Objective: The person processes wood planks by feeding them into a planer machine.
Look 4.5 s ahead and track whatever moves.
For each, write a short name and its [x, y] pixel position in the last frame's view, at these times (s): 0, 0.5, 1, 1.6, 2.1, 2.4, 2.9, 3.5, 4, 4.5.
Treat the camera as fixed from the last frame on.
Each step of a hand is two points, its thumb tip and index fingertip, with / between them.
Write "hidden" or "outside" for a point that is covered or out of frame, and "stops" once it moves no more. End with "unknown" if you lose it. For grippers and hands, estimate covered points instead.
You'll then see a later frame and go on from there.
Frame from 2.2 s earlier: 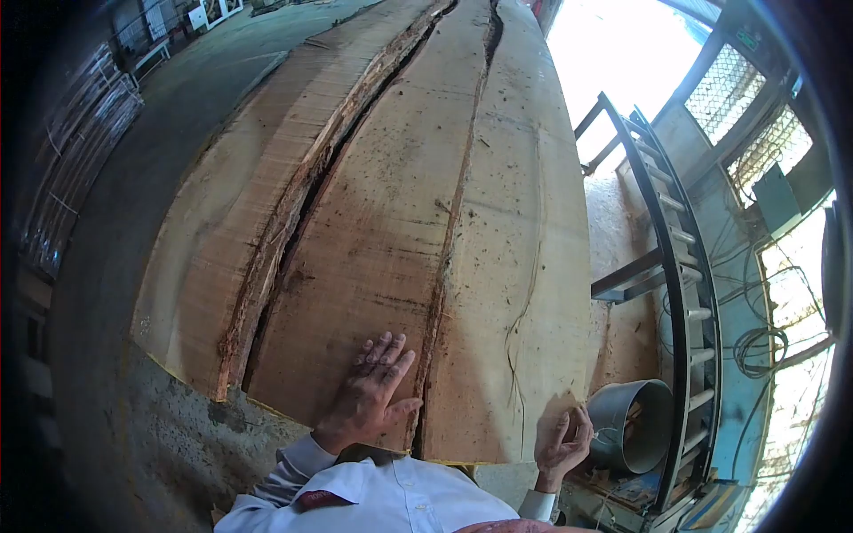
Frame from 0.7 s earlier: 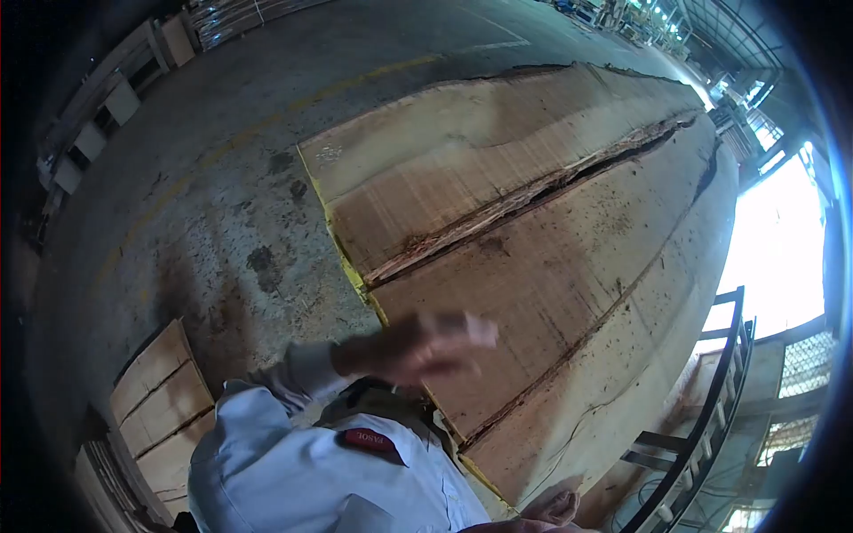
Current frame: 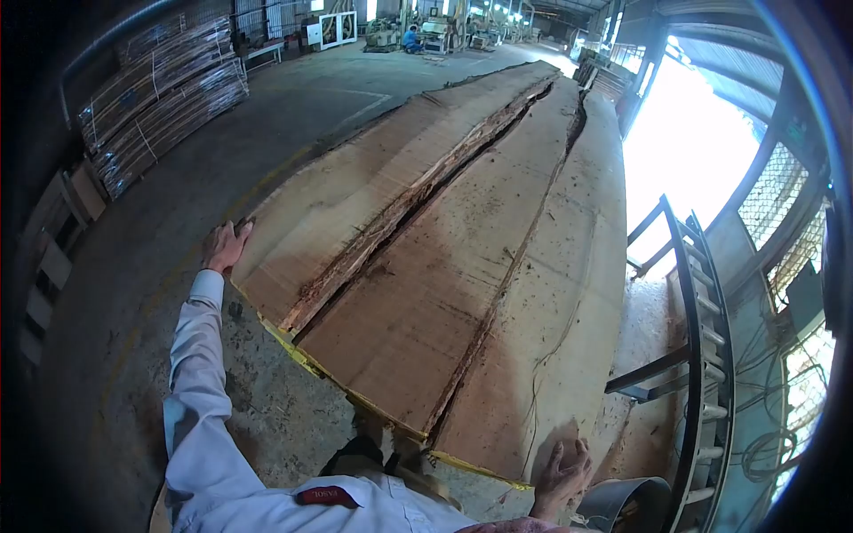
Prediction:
long live-edge wood plank with yellow end: [386, 173] [412, 168] [390, 188] [393, 179] [398, 175] [442, 221] [454, 283] [457, 271] [461, 277] [506, 334]
left hand: [248, 226]/[228, 222] [248, 228]/[233, 235] [239, 227]/[227, 236] [240, 228]/[227, 237] [243, 231]/[232, 241] [254, 343]/[234, 336] [281, 441]/[298, 437] [252, 422]/[282, 426] [217, 459]/[244, 430] outside
right hand: [562, 449]/[581, 444] [360, 344]/[379, 332] [296, 298]/[305, 308] [289, 282]/[285, 301] [292, 299]/[296, 301] [359, 459]/[361, 410] [403, 512]/[403, 512] [402, 499]/[395, 500] outside/[415, 510] outside/[430, 521]

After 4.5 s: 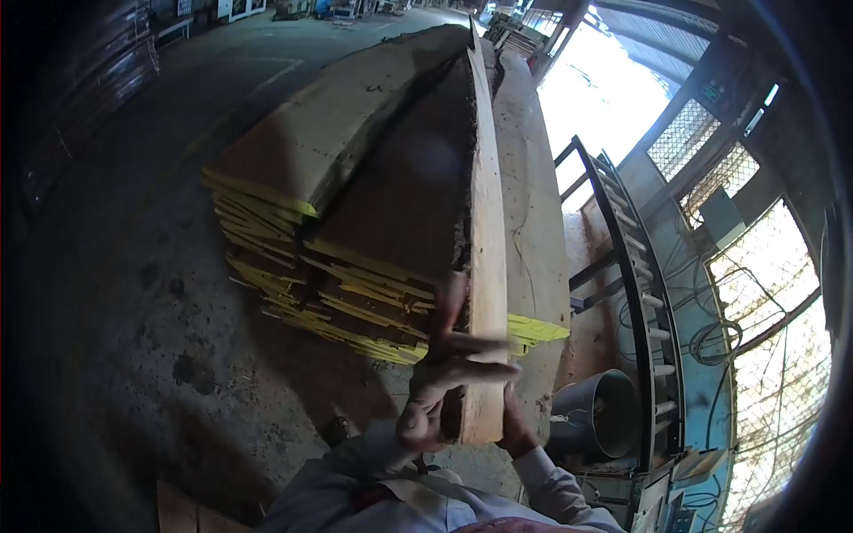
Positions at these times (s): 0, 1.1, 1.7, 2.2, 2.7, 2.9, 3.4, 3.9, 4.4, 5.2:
long live-edge wood plank with yellow end: [485, 213] [588, 296] [563, 276] [558, 278] [587, 293] [588, 295] [587, 280] [563, 257] [597, 276] [589, 272]
left hand: [401, 414]/[509, 374] [664, 389]/[624, 393] [665, 410]/[625, 398] [661, 408]/[617, 407] [672, 386]/[637, 410] [678, 387]/[654, 401] [659, 429]/[630, 408] [634, 435]/[608, 414] [628, 431]/[602, 420] [629, 429]/[605, 416]
right hand: [509, 383]/[480, 380] [510, 391]/[496, 396] [510, 389]/[498, 395] [513, 392]/[500, 394] [510, 394]/[489, 384] [513, 397]/[492, 388] [514, 394]/[500, 398] [511, 393]/[498, 389] [520, 386]/[491, 382] [526, 382]/[493, 381]

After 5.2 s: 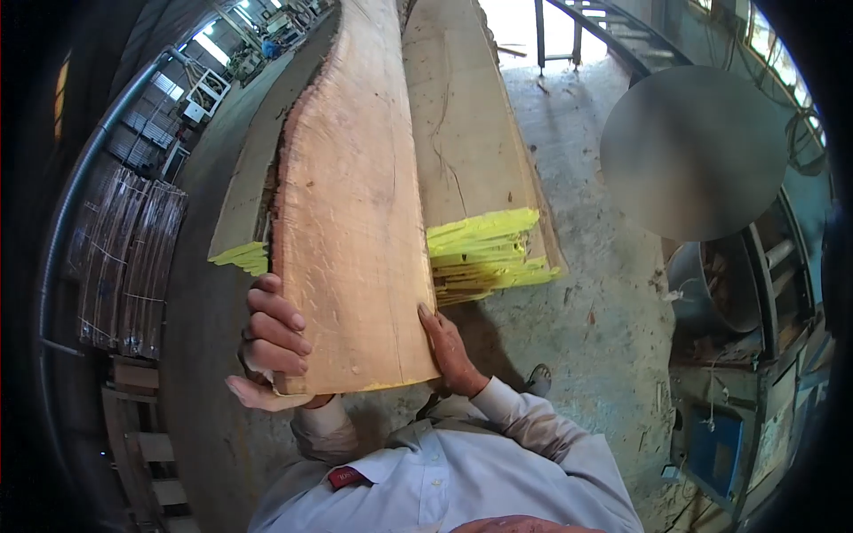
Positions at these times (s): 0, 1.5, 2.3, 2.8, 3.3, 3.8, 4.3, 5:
long live-edge wood plank with yellow end: [353, 167] [435, 143] [394, 157] [438, 164] [517, 321] [485, 329] [457, 298] [461, 415]
left hand: [231, 384]/[299, 366] [419, 308]/[397, 297] [425, 303]/[416, 302] [418, 298]/[416, 297] [507, 482]/[494, 474] [506, 491]/[487, 458] [495, 492]/[481, 470] outside/[449, 515]
right hand: [423, 308]/[411, 313] [615, 275]/[579, 275] [515, 285]/[536, 282] [533, 283]/[551, 295] [627, 454]/[629, 436] [618, 463]/[637, 428] [619, 456]/[630, 432] [547, 530]/[570, 517]

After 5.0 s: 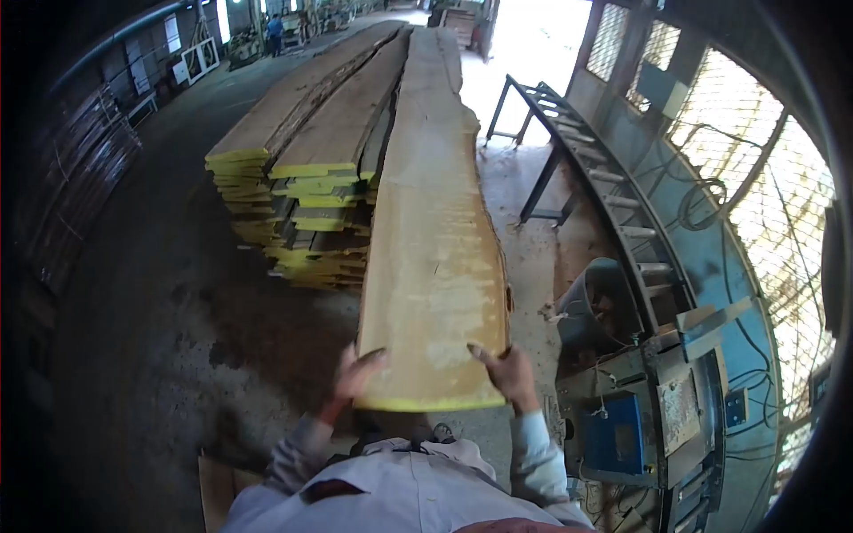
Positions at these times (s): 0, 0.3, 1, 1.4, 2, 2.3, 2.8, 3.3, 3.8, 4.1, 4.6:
long live-edge wood plank with yellow end: [429, 187] [420, 188] [420, 188] [424, 194] [426, 211] [427, 210] [429, 168] [367, 188] [408, 236] [563, 305] [599, 294]
left hand: [384, 355]/[385, 342] [367, 373]/[343, 377] [369, 374]/[361, 381] [364, 398]/[352, 401] [333, 381]/[320, 385] [316, 373]/[304, 375] [274, 357]/[263, 354] [225, 320]/[234, 319] [279, 336]/[312, 326] [490, 440]/[501, 431] [552, 450]/[552, 449]
right hand: [475, 350]/[490, 359] [458, 377]/[489, 378] [452, 383]/[483, 372] [457, 376]/[482, 366] [428, 375]/[458, 374] [407, 375]/[440, 379] [354, 386]/[399, 397] [321, 369]/[336, 366] [545, 467]/[506, 419] [604, 519]/[598, 456] [609, 472]/[597, 448]

